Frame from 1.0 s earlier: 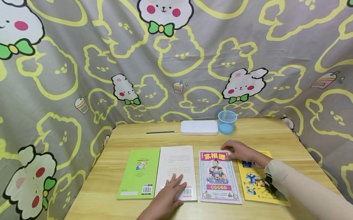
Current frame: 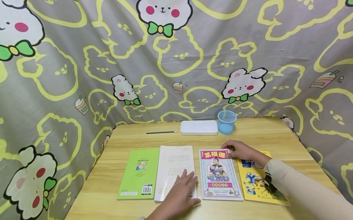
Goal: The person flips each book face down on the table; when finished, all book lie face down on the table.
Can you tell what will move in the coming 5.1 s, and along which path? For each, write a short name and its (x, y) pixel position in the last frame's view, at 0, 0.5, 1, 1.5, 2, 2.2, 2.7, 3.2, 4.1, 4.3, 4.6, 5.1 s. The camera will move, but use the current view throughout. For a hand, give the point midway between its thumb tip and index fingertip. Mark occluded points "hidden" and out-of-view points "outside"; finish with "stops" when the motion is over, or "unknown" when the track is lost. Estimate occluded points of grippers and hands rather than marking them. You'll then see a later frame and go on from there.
pale blue book with pink title: (219, 174) (219, 174) (219, 174) (219, 174) (220, 173) (220, 173) (220, 171) (220, 170) (218, 168) (218, 168) (217, 167) (214, 167)
left hand: (200, 191) (208, 192) (208, 193) (208, 191) (210, 187) (210, 186) (209, 179) (209, 178) (209, 176) stops
right hand: (224, 153) (224, 153) (224, 153) (224, 153) (224, 153) (224, 153) (224, 153) (224, 153) (221, 152) (220, 152) (216, 148) (209, 143)

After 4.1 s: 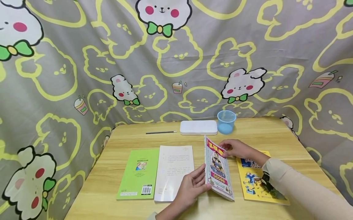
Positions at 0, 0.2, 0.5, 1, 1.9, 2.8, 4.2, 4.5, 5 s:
pale blue book with pink title: (218, 167) (218, 167) (216, 167) (213, 167) (202, 165) (204, 164) (215, 170) stops
left hand: (209, 176) (210, 176) (211, 176) (211, 177) (210, 175) (213, 177) (219, 191) (217, 193) (216, 193)
right hand: (220, 152) (219, 152) (215, 148) (209, 143) (203, 139) (209, 138) (222, 145) (224, 148) (226, 152)

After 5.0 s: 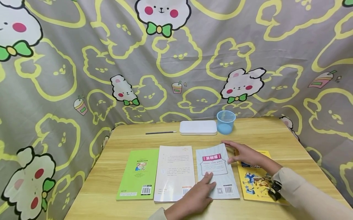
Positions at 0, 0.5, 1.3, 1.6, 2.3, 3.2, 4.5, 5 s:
right hand: (226, 152) (224, 154) (224, 156) (227, 155) (243, 153) (259, 155) stops

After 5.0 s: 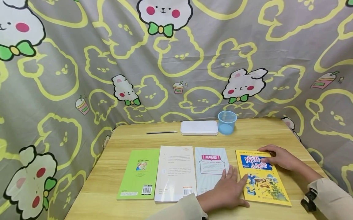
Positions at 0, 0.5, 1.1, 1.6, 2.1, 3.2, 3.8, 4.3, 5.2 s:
yellow book: (261, 177) (261, 177) (263, 176) (263, 175) (262, 173) (253, 167) (249, 165) (244, 163) (251, 164)
left hand: (253, 192) (253, 192) (255, 190) (257, 186) (257, 182) (259, 178) (261, 176) (262, 175) (257, 180)
right hand: (260, 156) (260, 157) (260, 156) (260, 156) (260, 156) (250, 145) (248, 138) (246, 136) (252, 137)

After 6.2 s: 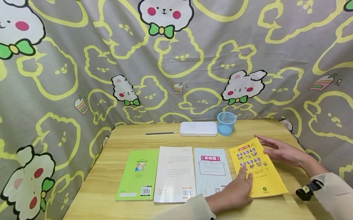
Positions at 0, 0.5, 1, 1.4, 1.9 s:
right hand: (262, 143) (264, 149) (261, 153) stops

